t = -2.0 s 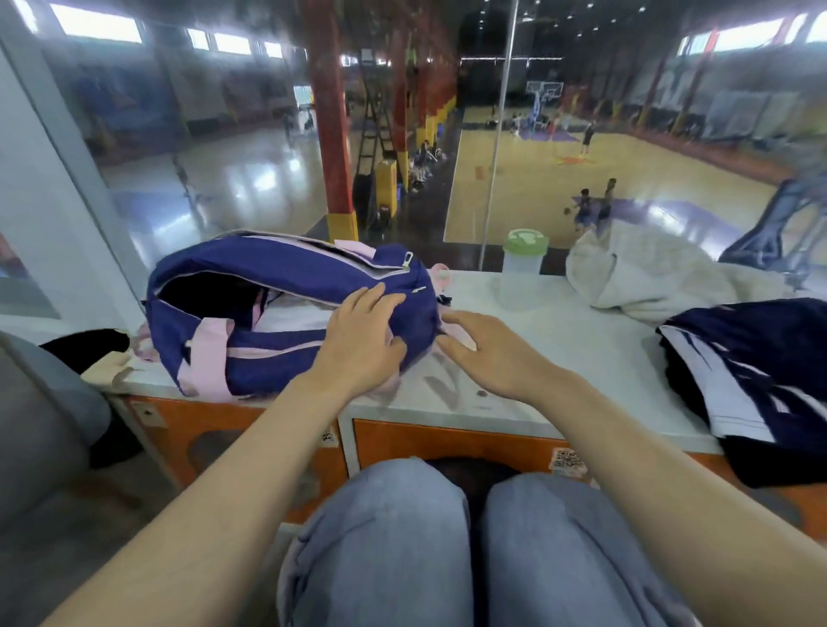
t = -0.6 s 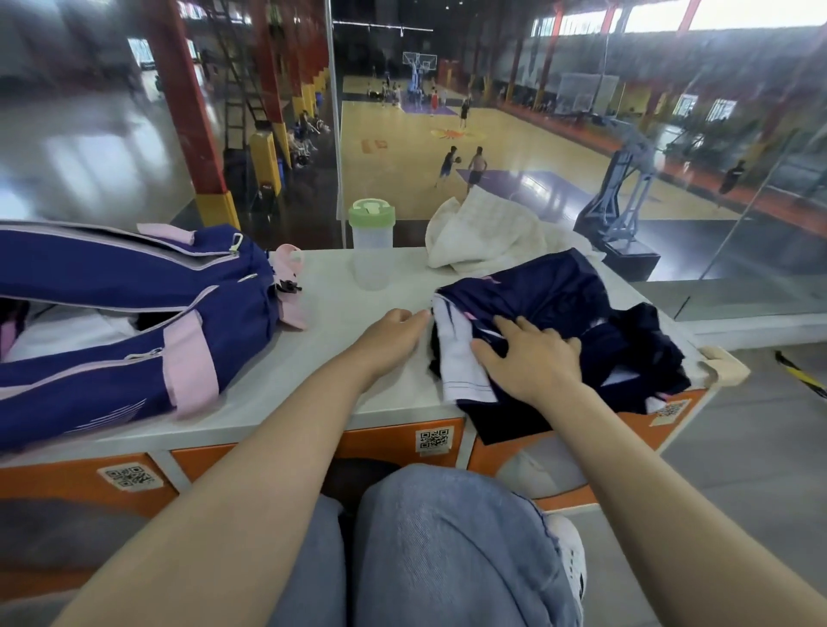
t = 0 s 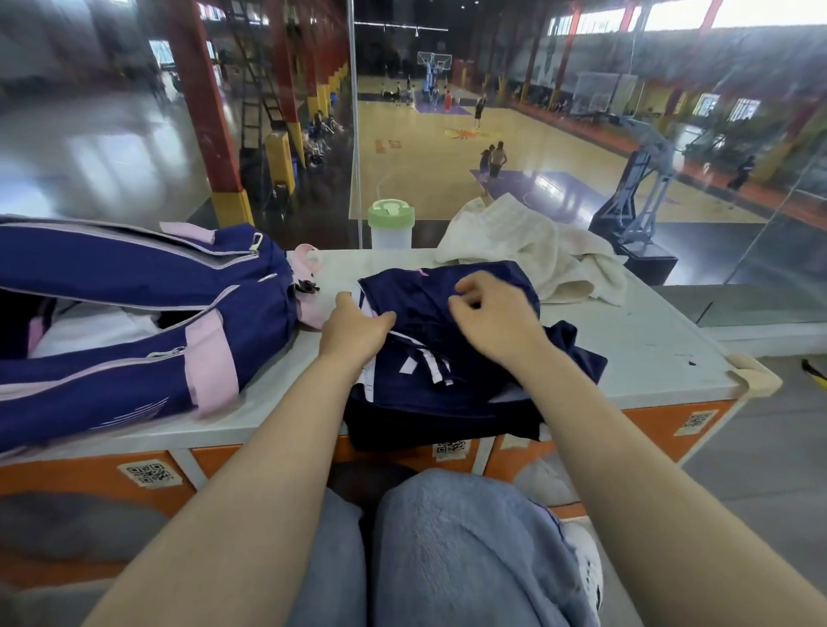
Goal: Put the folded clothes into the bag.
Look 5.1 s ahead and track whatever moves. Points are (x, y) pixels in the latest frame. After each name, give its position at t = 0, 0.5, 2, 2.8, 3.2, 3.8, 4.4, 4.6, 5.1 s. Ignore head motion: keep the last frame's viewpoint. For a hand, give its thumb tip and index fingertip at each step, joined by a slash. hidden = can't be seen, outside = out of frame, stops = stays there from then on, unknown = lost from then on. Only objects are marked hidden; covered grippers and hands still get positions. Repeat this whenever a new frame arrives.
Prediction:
navy duffel bag with pink straps: (142, 323) (142, 323) (142, 323) (142, 323) (142, 323) (142, 323) (142, 323) (98, 296) (19, 248)
navy jersey with white trim: (446, 336) (448, 338) (464, 341) (400, 352) (411, 346) (356, 315) (35, 334) (11, 381) (47, 388)
left hand: (394, 311)/(365, 306) (375, 314)/(376, 283) (381, 282)/(383, 308) (363, 260)/(395, 298) (420, 298)/(403, 309) (325, 292)/(324, 289) outside/(34, 273) outside/(36, 335) (27, 352)/(75, 327)
right hand: (456, 297)/(458, 287) (489, 291)/(508, 305) (498, 284)/(494, 271) (374, 269)/(376, 279) (434, 266)/(428, 254) (362, 250)/(353, 280) (128, 259)/(135, 287) (201, 315)/(202, 322) (210, 254)/(147, 184)

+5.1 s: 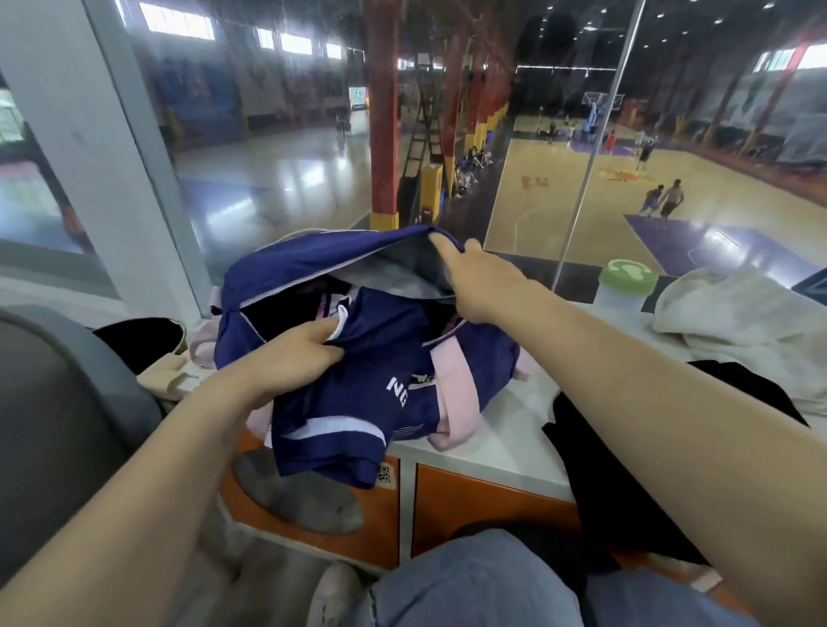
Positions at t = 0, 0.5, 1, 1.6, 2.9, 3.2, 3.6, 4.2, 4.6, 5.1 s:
navy duffel bag with pink straps: (368, 278) (365, 325) (364, 321) (369, 333) (360, 340) stops
navy jersey with white trim: (351, 388) (409, 340) (412, 346) (448, 315) (442, 333) stops
black garment: (640, 472) (640, 472) (640, 472) (640, 472) (640, 472) (730, 467) (716, 459) (713, 455) (690, 456) (705, 448)
left hand: (336, 353)/(367, 340) (397, 312)/(403, 320) (429, 310)/(435, 311) (436, 312)/(431, 286) (583, 398)/(587, 362) (606, 440)/(568, 391) (607, 409)/(562, 390) (624, 386)/(610, 359) (606, 400)/(583, 345) (756, 582)/(757, 484)
right hand: (468, 296)/(433, 230) (455, 287)/(427, 217) (452, 276)/(420, 210) (497, 287)/(472, 290) (638, 402)/(616, 366) (662, 450)/(661, 418) (646, 455)/(645, 416) (646, 455)/(643, 414) (693, 442)/(690, 418) outside

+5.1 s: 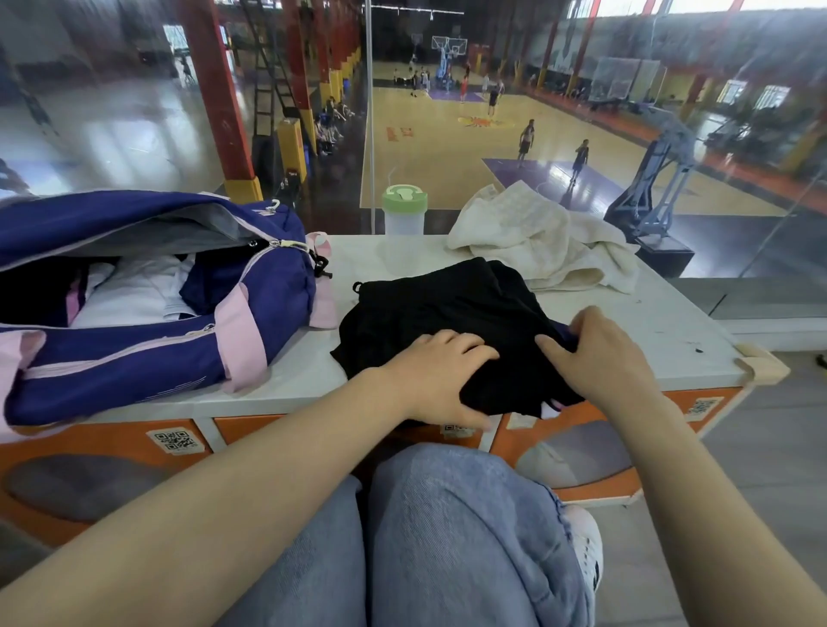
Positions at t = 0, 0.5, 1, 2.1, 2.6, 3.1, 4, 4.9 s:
navy duffel bag with pink straps: (149, 306) (149, 306) (149, 306) (149, 306) (149, 306) (149, 306) (149, 306) (117, 263)
black garment: (452, 330) (455, 326) (438, 329) (415, 250) (416, 250) (361, 272) (241, 327) (121, 394)
left hand: (491, 422)/(497, 349) (439, 400)/(482, 348) (388, 426)/(424, 351) (299, 210)/(313, 193) (381, 143)/(399, 154) (341, 126)/(363, 157) (214, 255)/(215, 217) (99, 316)/(109, 305)
right hand: (541, 335)/(575, 340) (563, 330)/(577, 342) (550, 292)/(558, 286) (560, 235)/(526, 210) (436, 185)/(418, 147) (407, 200)/(402, 203) (266, 206)/(259, 209) (180, 217)/(181, 215)

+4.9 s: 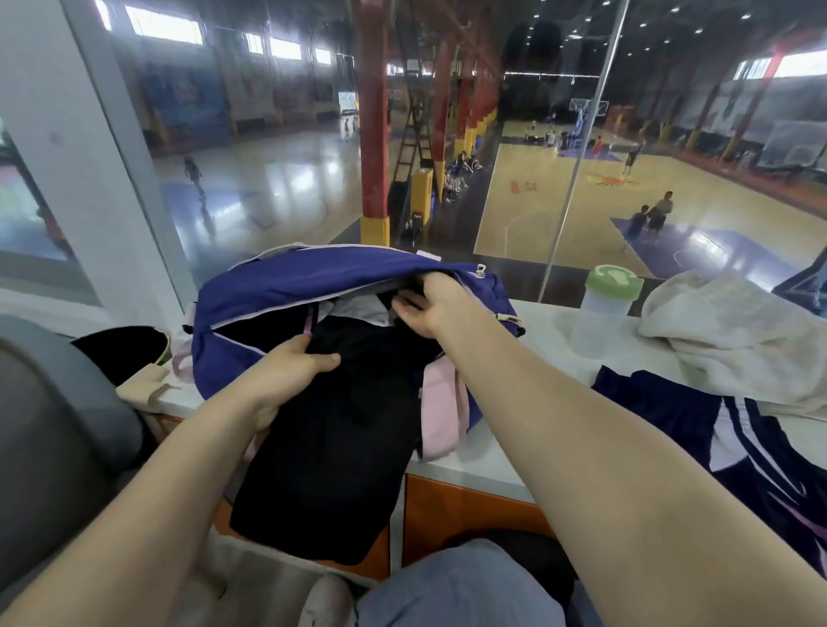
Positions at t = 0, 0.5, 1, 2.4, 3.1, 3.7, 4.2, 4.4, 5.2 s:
navy duffel bag with pink straps: (336, 304) (346, 327) (347, 339) (351, 354) stops
black garment: (342, 433) (371, 318) (373, 328) (372, 361) stops
navy shorts with white and pink stripes: (724, 446) (724, 446) (724, 446) (724, 446) (739, 480) (712, 478) (683, 465) (629, 442) (623, 431)
left hand: (339, 358)/(340, 347) (351, 271)/(349, 269) (359, 288)/(352, 269) (483, 412)/(472, 352) (633, 461)/(664, 428) (639, 479)/(649, 445) (632, 465)/(674, 448) (567, 409)/(583, 389) (569, 415)/(553, 383)
right hand: (409, 279)/(405, 275) (396, 223)/(395, 217) (405, 247)/(398, 236) (565, 439)/(551, 400) (767, 512)/(787, 494) (769, 503)/outside (717, 412)/(718, 376) (642, 422)/(636, 369) (649, 389)/(652, 385)

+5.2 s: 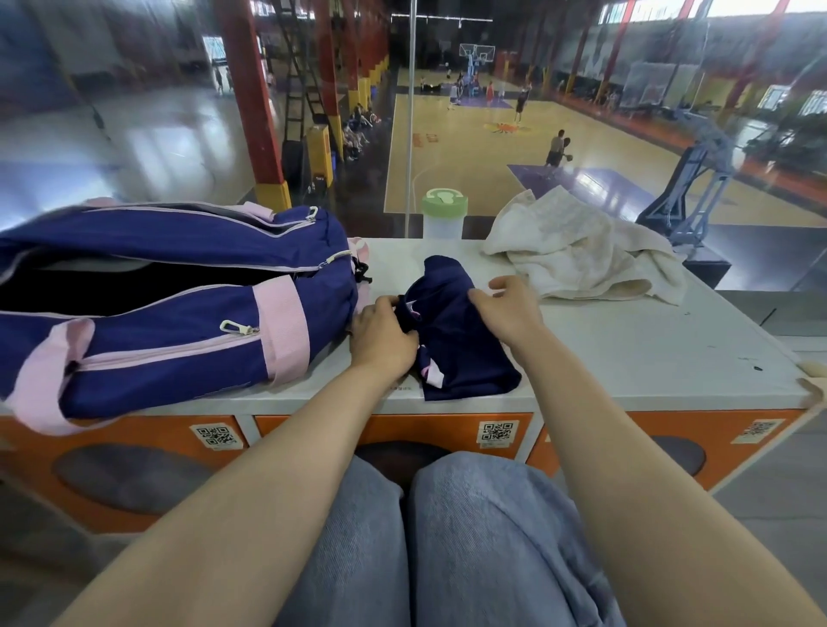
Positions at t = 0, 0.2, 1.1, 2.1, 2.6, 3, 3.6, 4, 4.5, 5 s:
navy duffel bag with pink straps: (178, 306) (178, 306) (178, 306) (196, 297) (242, 287) (284, 282) (287, 265) (304, 268) (289, 269) (282, 291)
navy shorts with white and pink stripes: (455, 334) (455, 332) (433, 318) (62, 352) (183, 372) (227, 366) (219, 365) (222, 371) (202, 346) (200, 277)
left hand: (412, 329)/(398, 303) (412, 330)/(400, 309) (423, 251)/(416, 267) (79, 278)/(63, 258) (205, 306)/(194, 289) (242, 298)/(233, 279) (137, 271)/(145, 244) (171, 280)/(167, 207) (148, 183)/(161, 187) (153, 182)/(145, 190)
right hand: (472, 292)/(480, 290) (445, 274)/(460, 314) (447, 243)/(430, 256) (209, 279)/(215, 290) (299, 323)/(314, 301) (328, 314)/(346, 310) (243, 293)/(256, 284) (236, 304)/(242, 295) (210, 287)/(211, 278) (214, 227)/(208, 229)

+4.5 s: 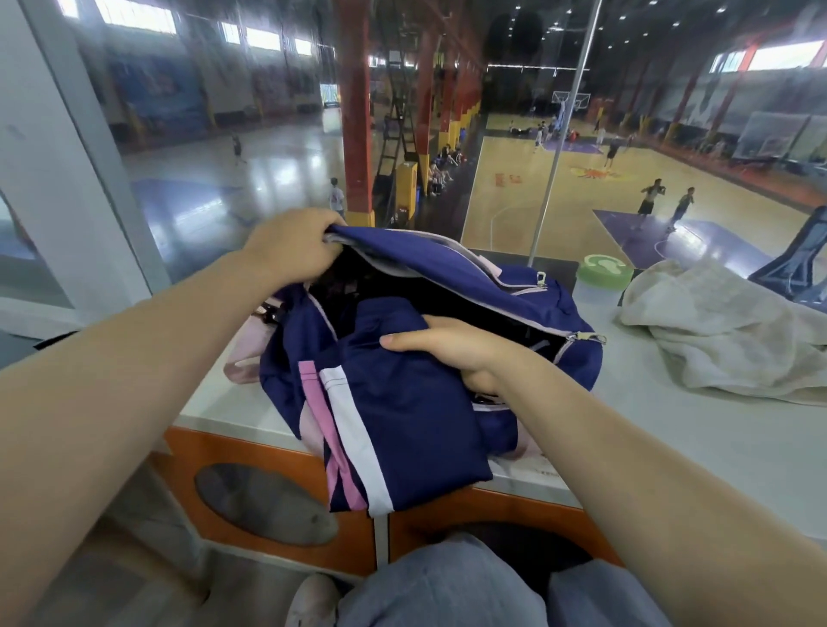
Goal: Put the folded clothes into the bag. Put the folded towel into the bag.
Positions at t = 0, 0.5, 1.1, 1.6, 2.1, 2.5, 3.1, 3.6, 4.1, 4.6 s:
navy duffel bag with pink straps: (433, 323) (427, 346) (432, 354) (431, 351) (429, 350) (411, 351) (428, 362) stops
navy shorts with white and pink stripes: (394, 414) (368, 331) (320, 322) (313, 325) hidden hidden hidden hidden hidden hidden
white towel: (724, 327) (724, 327) (724, 327) (724, 327) (724, 327) (724, 327) (703, 334) (690, 374) (671, 377) (672, 370)
left hand: (335, 237)/(342, 240) (340, 237)/(336, 245) (296, 321)/(297, 264) (281, 296)/(313, 260) (362, 326)/(373, 266) (536, 344)/(552, 292) (666, 415)/(677, 377) (723, 460)/(706, 425) (777, 504)/(804, 447) (725, 373)/(731, 366)
right hand: (382, 343)/(376, 331) (372, 276)/(364, 277) (335, 315)/(337, 294) (296, 350)/(299, 347) (389, 357)/(378, 350) (623, 350)/(600, 347) (753, 409)/(751, 414) (748, 475)/(770, 500) (803, 467)/(800, 463) (810, 451)/(809, 431)

